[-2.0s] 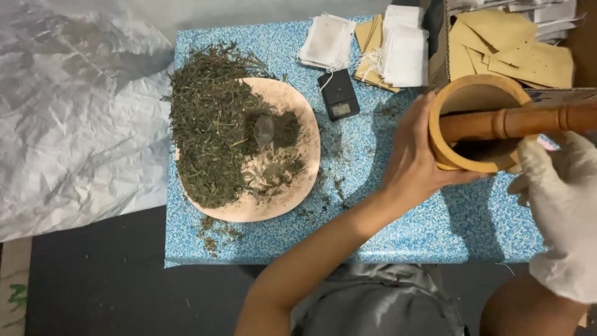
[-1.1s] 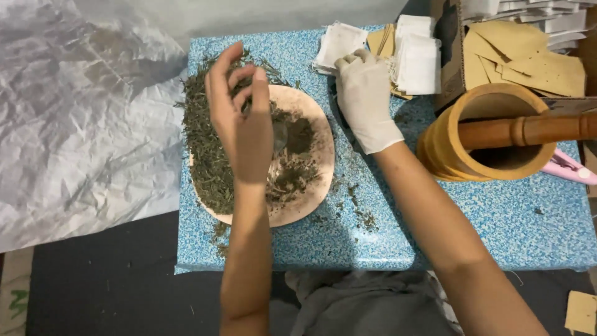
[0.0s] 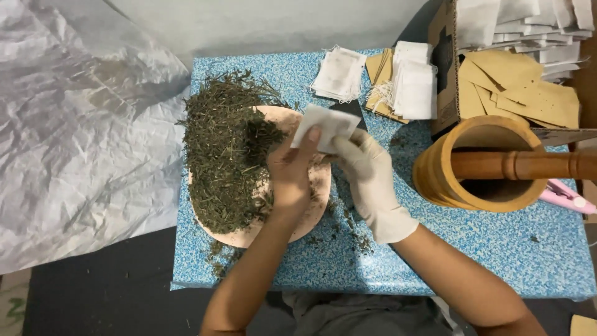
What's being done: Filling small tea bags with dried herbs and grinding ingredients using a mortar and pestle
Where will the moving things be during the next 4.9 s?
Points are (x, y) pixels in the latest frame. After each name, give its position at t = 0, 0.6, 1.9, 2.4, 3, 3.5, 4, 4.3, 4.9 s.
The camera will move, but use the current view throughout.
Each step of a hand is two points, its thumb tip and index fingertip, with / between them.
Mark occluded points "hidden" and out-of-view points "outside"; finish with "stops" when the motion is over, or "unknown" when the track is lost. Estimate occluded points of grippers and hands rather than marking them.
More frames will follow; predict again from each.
white drawstring tea bag: (326, 130) (299, 139) (317, 132) (327, 160) (331, 160) (240, 148) (217, 155) (224, 156) (278, 157)
clear plastic spoon: (277, 164) (277, 164) (277, 164) (277, 164) (277, 164) (277, 164) (280, 164) (288, 154) (321, 132)
left hand: (315, 134)/(315, 124) (289, 124)/(289, 138) (298, 126)/(307, 136) (339, 167)/(337, 122) (329, 162)/(336, 134) (259, 128)/(250, 121) (236, 128)/(226, 129) (239, 129)/(231, 126) (286, 152)/(283, 145)
right hand: (336, 139)/(330, 133) (341, 145)/(319, 147) (336, 135)/(337, 126) (338, 159)/(336, 159) (340, 166)/(340, 147) (300, 186)/(291, 186) (261, 186)/(276, 184) (295, 187)/(287, 145) (338, 137)/(330, 127)

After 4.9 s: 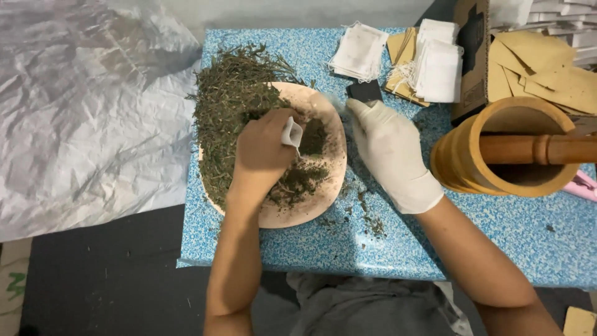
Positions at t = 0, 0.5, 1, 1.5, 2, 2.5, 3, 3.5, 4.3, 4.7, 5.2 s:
white drawstring tea bag: (292, 133) (307, 141) (306, 136) (271, 121) (292, 131) (311, 142) (313, 144) (316, 146) (293, 135) (294, 143) (297, 139)
clear plastic spoon: (339, 108) (331, 119) (329, 121) (325, 124) (325, 126) (329, 138) hidden hidden (329, 109) (323, 116) (325, 121)
left hand: (301, 129)/(297, 122) (304, 151)/(305, 132) (303, 140)/(307, 121) (284, 108)/(275, 108) (295, 139)/(305, 126) (310, 135)/(318, 131) (338, 167)/(336, 131) (336, 162)/(328, 128) (295, 136)/(293, 133) (293, 150)/(293, 141) (299, 137)/(297, 133)
right hand: (357, 114)/(349, 103) (340, 114)/(360, 113) (353, 125)/(344, 123) (353, 133)/(337, 125) (364, 132)/(346, 126) (368, 121)/(331, 87) (374, 135)/(377, 144) (378, 137)/(388, 149) (343, 96)/(371, 106) (334, 121)/(340, 115) (347, 129)/(336, 121)

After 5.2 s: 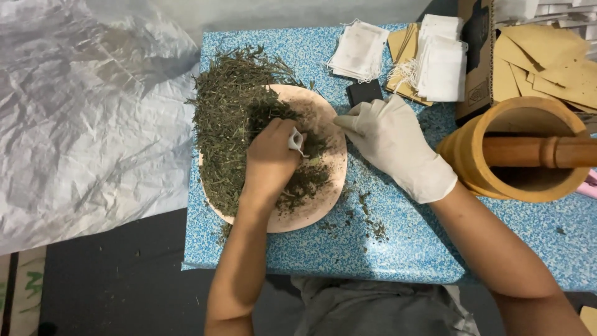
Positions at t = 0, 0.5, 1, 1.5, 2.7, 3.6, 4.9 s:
white drawstring tea bag: (296, 141) (281, 131) (305, 139) hidden (325, 159) (404, 136) outside
clear plastic spoon: (323, 122) (314, 119) (320, 133) hidden hidden (288, 181) (288, 181)
left hand: (298, 139)/(296, 135) (288, 127)/(285, 128) (295, 148)/(301, 129) (316, 142)/(313, 118) (359, 151)/(385, 112) (376, 152)/(372, 138) (492, 215)/(501, 148)
right hand: (346, 130)/(335, 122) (346, 120)/(337, 120) (336, 105)/(366, 123) (328, 128)/(330, 127) (354, 162)/(349, 151) (418, 147)/(429, 140) outside

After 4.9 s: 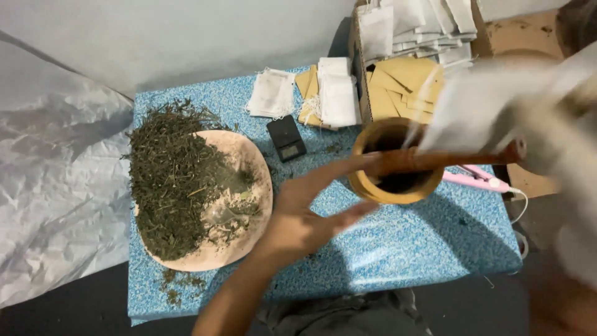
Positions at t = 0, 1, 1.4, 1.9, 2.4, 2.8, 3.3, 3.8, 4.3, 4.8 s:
white drawstring tea bag: hidden (262, 86) (262, 86) (253, 85) (266, 86) (213, 140) (200, 165) (202, 172) (202, 175) (205, 178)
left hand: (372, 215)/(368, 158) (197, 138)/(190, 122) (157, 144)/(142, 129) (156, 146)/(138, 129) (162, 144)/(154, 125) (213, 153)/(194, 123) (234, 160)/(233, 144) (234, 165)/(223, 166) (243, 173)/(227, 165) (241, 179)/(230, 143)
right hand: (497, 137)/(504, 158) (420, 156)/(423, 126) (244, 199)/(249, 193) (260, 100)/(263, 90) (271, 108)/(272, 107) (238, 129)/(231, 129) (213, 158)/(206, 152) (218, 168)/(204, 155) (214, 174)/(207, 169) (215, 172)/(215, 168)

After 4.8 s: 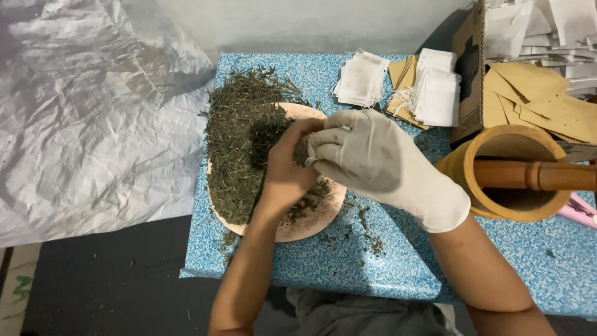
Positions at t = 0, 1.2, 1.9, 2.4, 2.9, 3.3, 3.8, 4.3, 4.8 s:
white drawstring tea bag: (310, 159) (284, 148) (304, 159) (301, 151) (289, 140) (308, 147) (303, 149) (299, 151) (316, 164)
left hand: (324, 166)/(327, 127) (290, 144)/(288, 153) (305, 168)/(303, 154) (307, 155)/(304, 146) (304, 134)/(294, 125) (316, 148)/(311, 128) (326, 154)/(317, 123) (308, 153)/(305, 146) (322, 172)/(314, 157)
right hand: (317, 154)/(318, 150) (332, 128)/(356, 134) (340, 146)/(334, 136) (335, 152)/(332, 142) (355, 123)/(349, 115) (353, 124)/(359, 124) (326, 107)/(361, 118) (346, 110)/(376, 129) (348, 142)/(351, 143)

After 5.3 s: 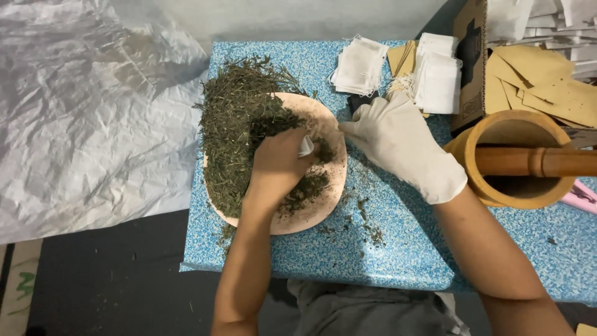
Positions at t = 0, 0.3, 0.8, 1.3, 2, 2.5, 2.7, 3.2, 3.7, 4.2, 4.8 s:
white drawstring tea bag: (306, 146) (287, 135) (304, 138) (308, 142) (304, 145) (301, 147) (255, 150) (317, 172) (373, 130) (411, 126) (471, 36)
clear plastic spoon: (326, 133) (323, 129) (326, 131) (325, 133) (333, 124) (339, 116) (328, 166) (319, 173) (310, 181) (300, 188) hidden
left hand: (315, 156)/(308, 139) (298, 129)/(293, 127) (311, 145)/(308, 118) (319, 141)/(311, 123) (333, 148)/(311, 107) (332, 133)/(296, 101) (276, 127)/(241, 102) (331, 148)/(316, 81) (355, 142)/(349, 137) (415, 161)/(418, 133) (457, 61)/(451, 74)
right hand: (351, 133)/(346, 131) (353, 125)/(347, 123) (360, 123)/(347, 109) (355, 122)/(355, 114) (355, 105)/(374, 133) (415, 75)/(423, 95) (360, 153)/(324, 149) (337, 168)/(326, 146) (392, 143)/(404, 129) (439, 139)/(451, 126) outside

